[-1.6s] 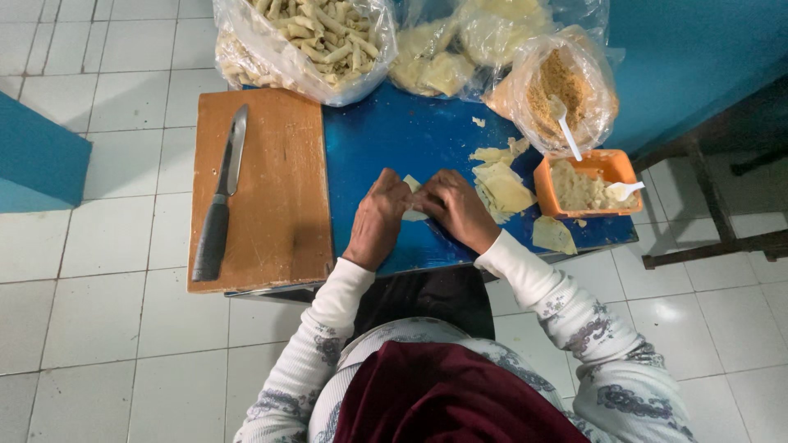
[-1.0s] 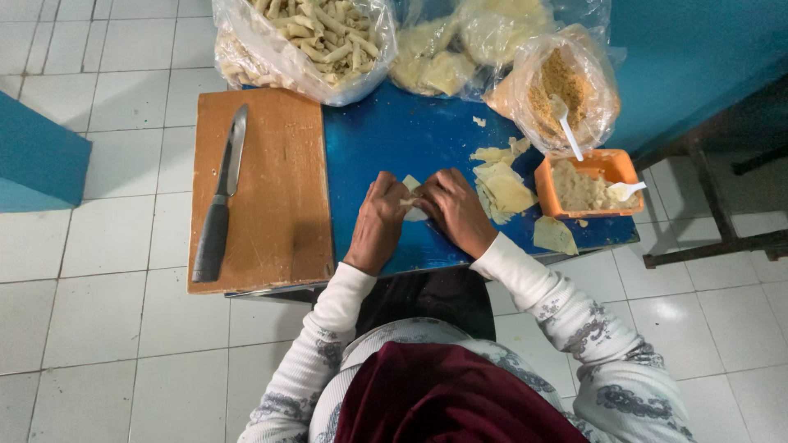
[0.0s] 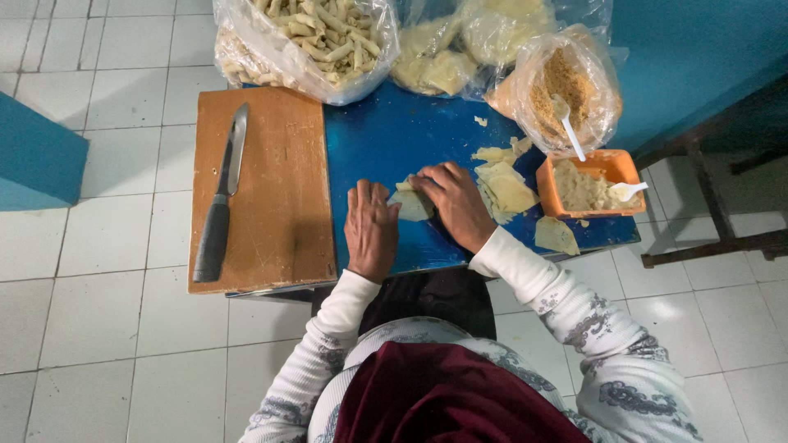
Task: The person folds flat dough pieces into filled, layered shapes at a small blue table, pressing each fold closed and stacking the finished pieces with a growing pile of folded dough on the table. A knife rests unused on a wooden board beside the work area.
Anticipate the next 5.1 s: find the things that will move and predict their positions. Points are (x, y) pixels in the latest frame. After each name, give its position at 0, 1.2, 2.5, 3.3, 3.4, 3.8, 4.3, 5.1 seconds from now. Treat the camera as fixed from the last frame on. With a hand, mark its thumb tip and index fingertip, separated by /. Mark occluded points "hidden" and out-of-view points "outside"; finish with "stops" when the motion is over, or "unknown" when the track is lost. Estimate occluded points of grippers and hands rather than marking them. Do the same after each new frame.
small filled pastry wrapper: (406, 186) (393, 74) hidden hidden hidden hidden hidden hidden
small filled pastry wrapper: (412, 207) (412, 207) (412, 207) (412, 207) (412, 207) (412, 207) (416, 222) (419, 221)
white plastic spoon: (568, 123) (568, 123) (570, 131) (515, 146) (461, 186) (430, 219) (447, 224) (561, 101)
left hand: (398, 207)/(385, 194) (397, 205)/(393, 197) (391, 223)/(391, 212) (386, 223)/(385, 209) (384, 225)/(383, 209) (390, 223)/(387, 208) (399, 223)/(395, 209) (403, 239)/(399, 218)
right hand: (427, 192)/(413, 177) (430, 74)/(407, 67) (583, 139)/(580, 130) (542, 166)/(532, 154) (491, 200)/(479, 193) (458, 228)/(448, 220) (473, 234)/(460, 222) (451, 227)/(450, 216)

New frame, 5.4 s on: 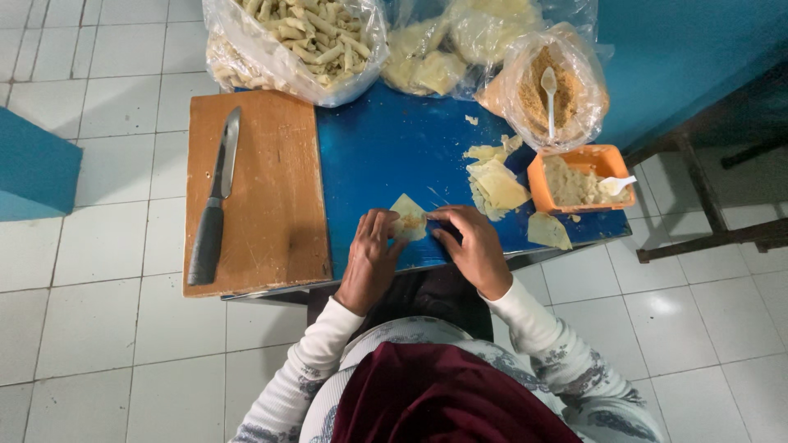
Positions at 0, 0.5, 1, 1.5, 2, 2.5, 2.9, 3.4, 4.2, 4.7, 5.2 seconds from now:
left hand: (404, 243)/(397, 217) (409, 247)/(403, 222) (400, 215)/(402, 216) (403, 222)/(403, 217) (400, 223)/(401, 216) (401, 227)/(407, 218) (399, 216)/(398, 210) (393, 215)/(396, 193) (392, 208)/(384, 184) (395, 213)/(388, 187) (396, 214)/(391, 189)
right hand: (434, 232)/(431, 215) (423, 230)/(421, 221) (420, 216)/(414, 210) (411, 224)/(413, 215) (413, 218)/(415, 214) (413, 218)/(414, 212) (421, 224)/(412, 210) (426, 225)/(409, 198) (406, 45)/(396, 20) (458, 83)/(447, 48) (451, 53)/(461, 34)

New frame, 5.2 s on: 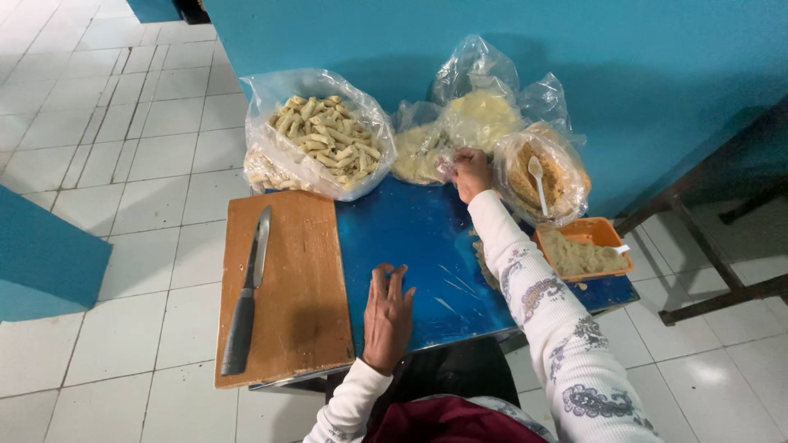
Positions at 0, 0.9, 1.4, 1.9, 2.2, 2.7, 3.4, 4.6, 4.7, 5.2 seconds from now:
stack of pastry wrappers: (438, 166) (448, 160) (435, 226) (426, 254) (421, 260) (423, 273) (397, 262) (396, 270) stops
left hand: (411, 291)/(404, 267) (408, 288)/(402, 266) (435, 280)/(416, 242) (420, 272)/(421, 247) (412, 277)/(400, 246) (406, 278)/(410, 267) (363, 269)/(393, 243) (398, 277)/(400, 255) (394, 276)/(389, 248) (391, 277)/(389, 252)
right hand: (448, 145)/(455, 130) (465, 155)/(458, 128) (454, 220)/(442, 194) (428, 270)/(417, 212) (424, 267)/(422, 247) (419, 273)/(416, 254) (405, 257)/(416, 234) (415, 268)/(408, 270) (416, 280)/(408, 270) (413, 287)/(411, 272)

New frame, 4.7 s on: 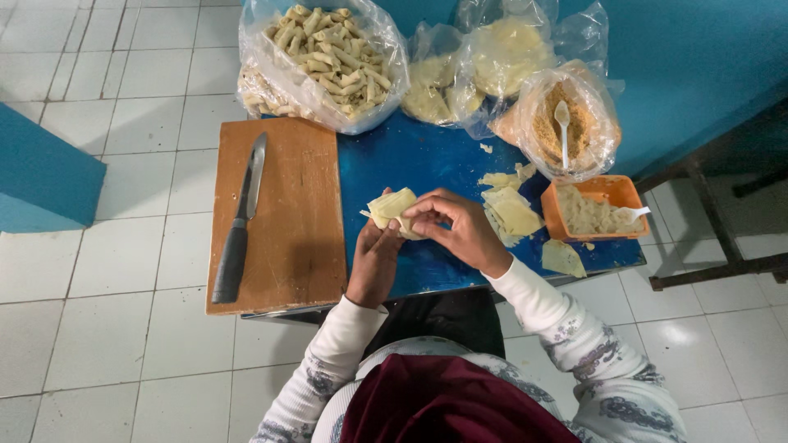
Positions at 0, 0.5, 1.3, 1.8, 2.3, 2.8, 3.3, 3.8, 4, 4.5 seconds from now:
left hand: (394, 220)/(391, 191) (391, 220)/(391, 195) (404, 220)/(390, 195) (400, 221)/(407, 216) (401, 220)/(411, 202) (416, 231)/(416, 223) (419, 231)/(416, 224) (422, 230)/(416, 225) stops
right hand: (416, 226)/(409, 214) (412, 232)/(412, 218) (421, 217)/(421, 217) (443, 201)/(440, 204) (421, 227)/(425, 213) (432, 222)/(430, 219) (430, 223)/(426, 221) stops

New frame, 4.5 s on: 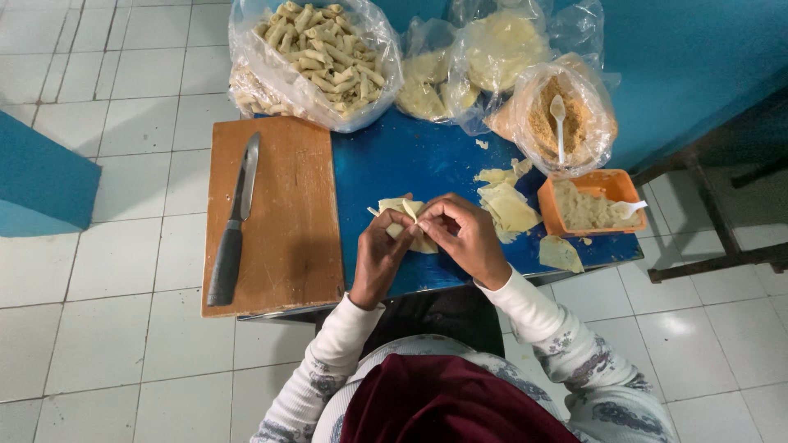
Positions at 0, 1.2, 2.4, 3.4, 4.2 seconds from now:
left hand: (416, 228)/(414, 228) (409, 223)/(415, 220) (402, 230)/(401, 230) (403, 232)/(398, 229) (380, 215)/(376, 221)
right hand: (423, 223)/(425, 222) (425, 222)/(427, 220) (441, 209)/(434, 213) (429, 216)/(433, 213) (451, 200)/(445, 198)

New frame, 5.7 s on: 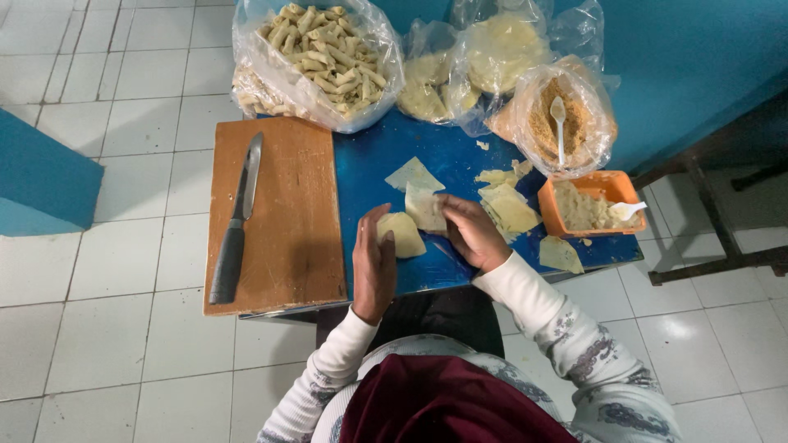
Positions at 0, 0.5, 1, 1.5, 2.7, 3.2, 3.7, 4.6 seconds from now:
stack of pastry wrappers: (398, 235) (392, 234) (398, 240) (419, 222) (407, 252) (412, 253) (404, 227) (407, 223)
thin pale yellow pastry wrapper: (425, 208) (429, 198) (430, 166) (451, 186) (410, 182) (417, 184) stops
left hand: (387, 232)/(386, 205) (393, 239)/(362, 223) (398, 245)/(373, 226) (407, 228)/(383, 200) (396, 241)/(379, 213) (399, 242)/(386, 232) (399, 224)/(397, 213) (402, 218)/(400, 212)
right hand: (441, 205)/(428, 200) (441, 186)/(437, 182) (445, 155)/(439, 150) (475, 182)/(461, 172) (419, 195)/(418, 190) (429, 203)/(419, 200) (415, 241)/(423, 226) (434, 207)/(426, 211)

